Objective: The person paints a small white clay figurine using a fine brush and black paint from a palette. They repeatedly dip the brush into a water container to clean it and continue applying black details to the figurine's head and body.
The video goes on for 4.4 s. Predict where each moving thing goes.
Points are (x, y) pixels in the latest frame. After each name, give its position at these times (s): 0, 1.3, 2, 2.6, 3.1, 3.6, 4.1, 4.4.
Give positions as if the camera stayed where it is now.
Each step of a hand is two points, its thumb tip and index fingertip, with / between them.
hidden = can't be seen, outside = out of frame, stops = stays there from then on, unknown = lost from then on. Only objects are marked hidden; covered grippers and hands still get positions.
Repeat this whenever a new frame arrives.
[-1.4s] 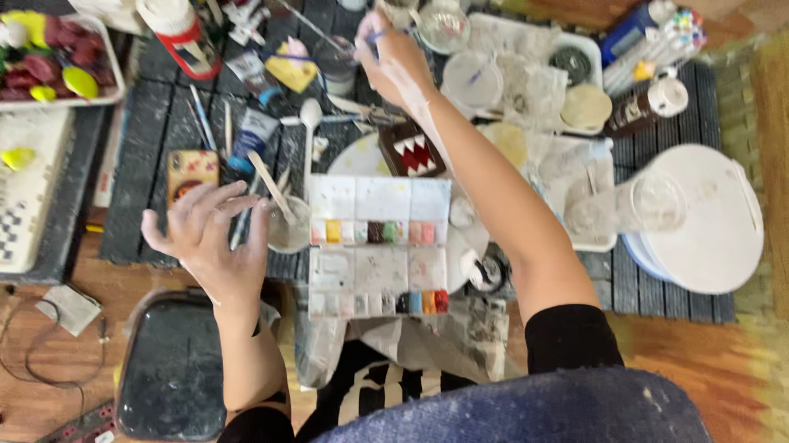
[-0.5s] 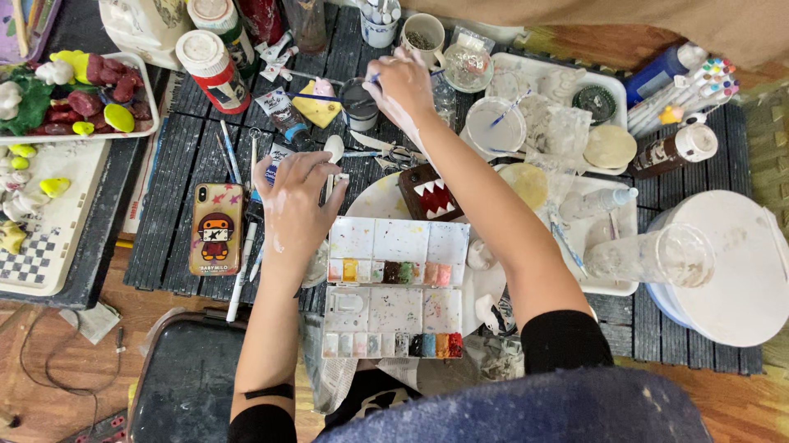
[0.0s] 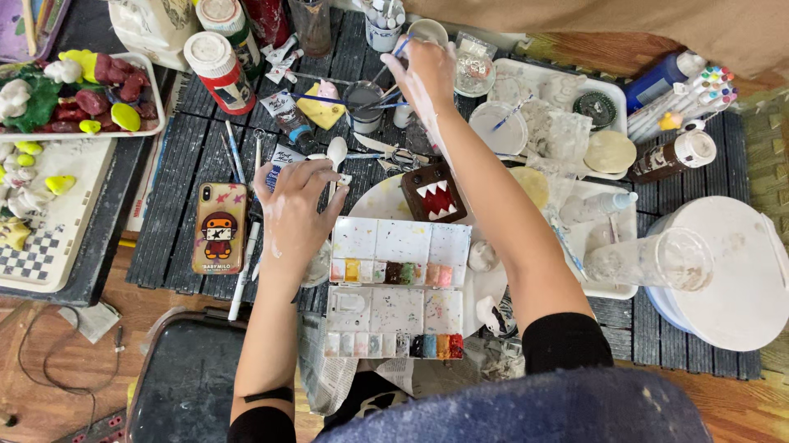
blue-handled fine paintbrush: (391, 58) (387, 49) (382, 80) (395, 72) (410, 72) (442, 216) (471, 344) (449, 328)
left hand: (343, 192)/(336, 181) (350, 198)/(341, 187) (351, 201)/(342, 190) (342, 215)/(335, 206) (319, 272)/(307, 255) (334, 319)/(320, 300) (365, 333)/(352, 324) (364, 334)/(354, 331)
right hand: (383, 56)/(396, 51) (374, 49)/(391, 48) (375, 83)/(380, 83) (388, 74)/(401, 73) (410, 69)/(406, 73) (505, 231)/(516, 227) (450, 331)/(446, 330) (429, 319)/(427, 320)

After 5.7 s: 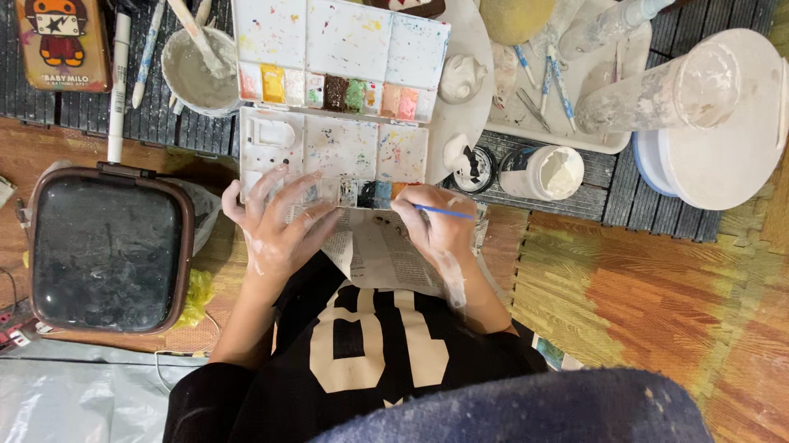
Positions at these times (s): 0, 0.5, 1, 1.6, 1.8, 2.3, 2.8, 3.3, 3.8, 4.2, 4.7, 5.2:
blue-handled fine paintbrush: (425, 208) (434, 233) (515, 243) (554, 232) (556, 228) (543, 220) (538, 202) (538, 202) (538, 219) (536, 225) (535, 214) (534, 213)
left hand: (336, 210)/(324, 210) (336, 209)/(326, 210) (333, 207)/(324, 212) (385, 226)/(368, 225) (420, 230)/(412, 213) (429, 218)/(412, 211) (430, 216)/(411, 212) (429, 217)/(408, 215) stops
right hand: (394, 197)/(405, 195) (411, 225)/(410, 216) (477, 230)/(491, 228) (530, 218)/(533, 212) (538, 221)/(535, 215) (512, 207)/(516, 199) (508, 192)/(510, 187) (512, 190)/(513, 186) (506, 199)/(510, 193) (503, 201)/(511, 197) (501, 197)/(508, 193) (497, 195)/(503, 192)

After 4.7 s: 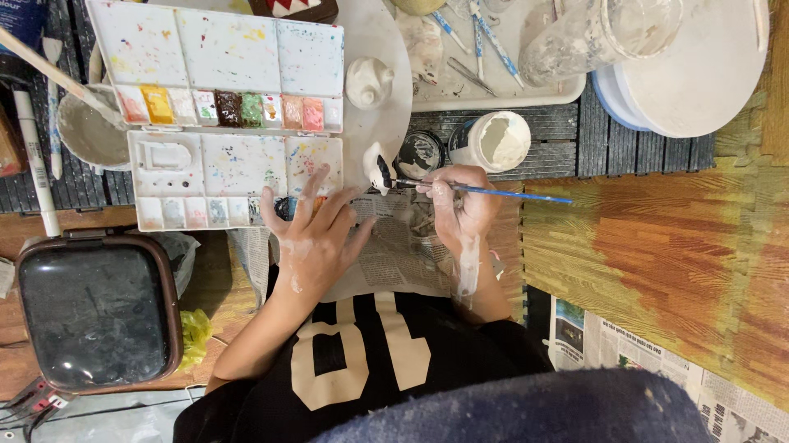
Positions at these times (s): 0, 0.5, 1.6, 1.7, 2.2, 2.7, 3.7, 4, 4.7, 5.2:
blue-handled fine paintbrush: (478, 190) (476, 190) (443, 173) (427, 175) (394, 177) (386, 181) (386, 175) stops
white folding paint palette: (228, 123) (228, 123) (214, 103) (206, 103) (208, 91) stops
white clay figurine with black patch: (378, 167) (378, 167) (341, 195) (328, 201) (303, 209) stops
round white turntable: (288, 80) (288, 80) (285, 90) (284, 94) (288, 101) stops
brown toothy Domo figure: (295, 7) (295, 7) (322, 19) (328, 24) (348, 35) (347, 41) stops
round plain white clay figurine: (369, 82) (369, 82) (361, 115) (356, 121) (347, 142) stops
left hand: (369, 217)/(345, 226) (367, 216)/(346, 226) (326, 219)/(310, 236) (315, 221)/(299, 234) (288, 229)/(274, 239) stops
right hand: (438, 180)/(446, 173) (432, 180)/(440, 174) (416, 179)/(412, 176) (404, 184)/(400, 180) (367, 189)/(366, 185) (358, 192)/(359, 188) (356, 188)/(358, 186) (355, 187)/(356, 183) stops

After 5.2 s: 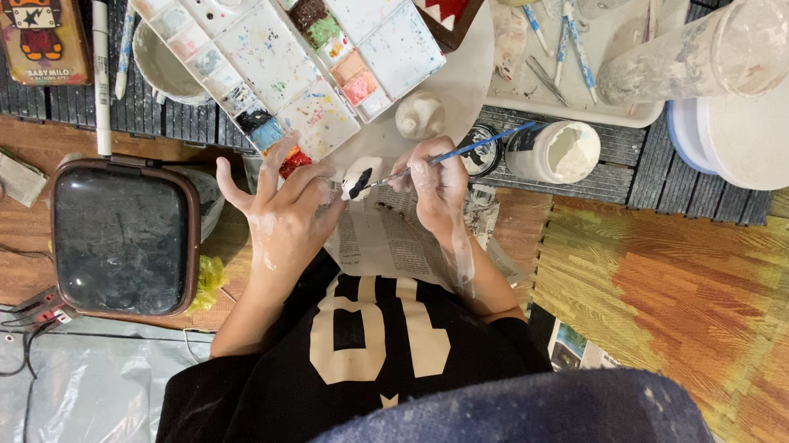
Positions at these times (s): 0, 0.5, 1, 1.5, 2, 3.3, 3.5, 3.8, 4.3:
blue-handled fine paintbrush: (444, 156) (444, 157) (449, 156) (447, 158) (451, 167) (446, 175) stops
right hand: (416, 160)/(416, 160) (414, 163)/(414, 160) (420, 161)/(420, 160) (415, 164)/(415, 161) (427, 169)/(423, 168) (422, 177)/(417, 172) stops

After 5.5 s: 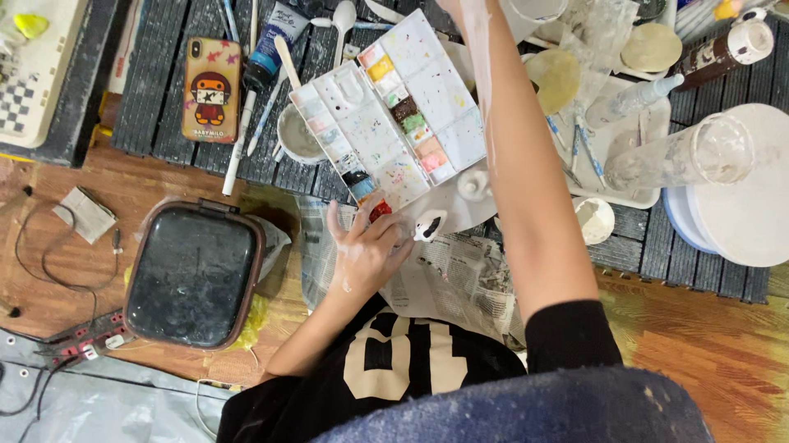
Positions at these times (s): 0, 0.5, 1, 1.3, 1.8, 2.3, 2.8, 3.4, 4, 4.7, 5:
blue-handled fine paintbrush: hidden hidden hidden (378, 92) (379, 121) (384, 137) (381, 139) (387, 135) (490, 223) stops

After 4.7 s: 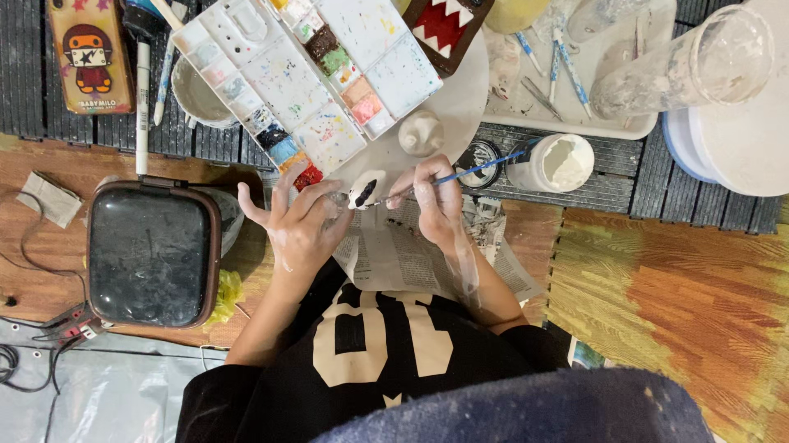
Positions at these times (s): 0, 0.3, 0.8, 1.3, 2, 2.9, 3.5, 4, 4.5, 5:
right hand: (422, 180)/(419, 181) (424, 180)/(421, 180) (422, 177)/(421, 177) (421, 177)/(419, 177) (421, 178)/(418, 176) (419, 178)/(416, 177) (419, 174)/(416, 174) (417, 176)/(414, 174) (421, 175)/(418, 174) (439, 172)/(437, 170)

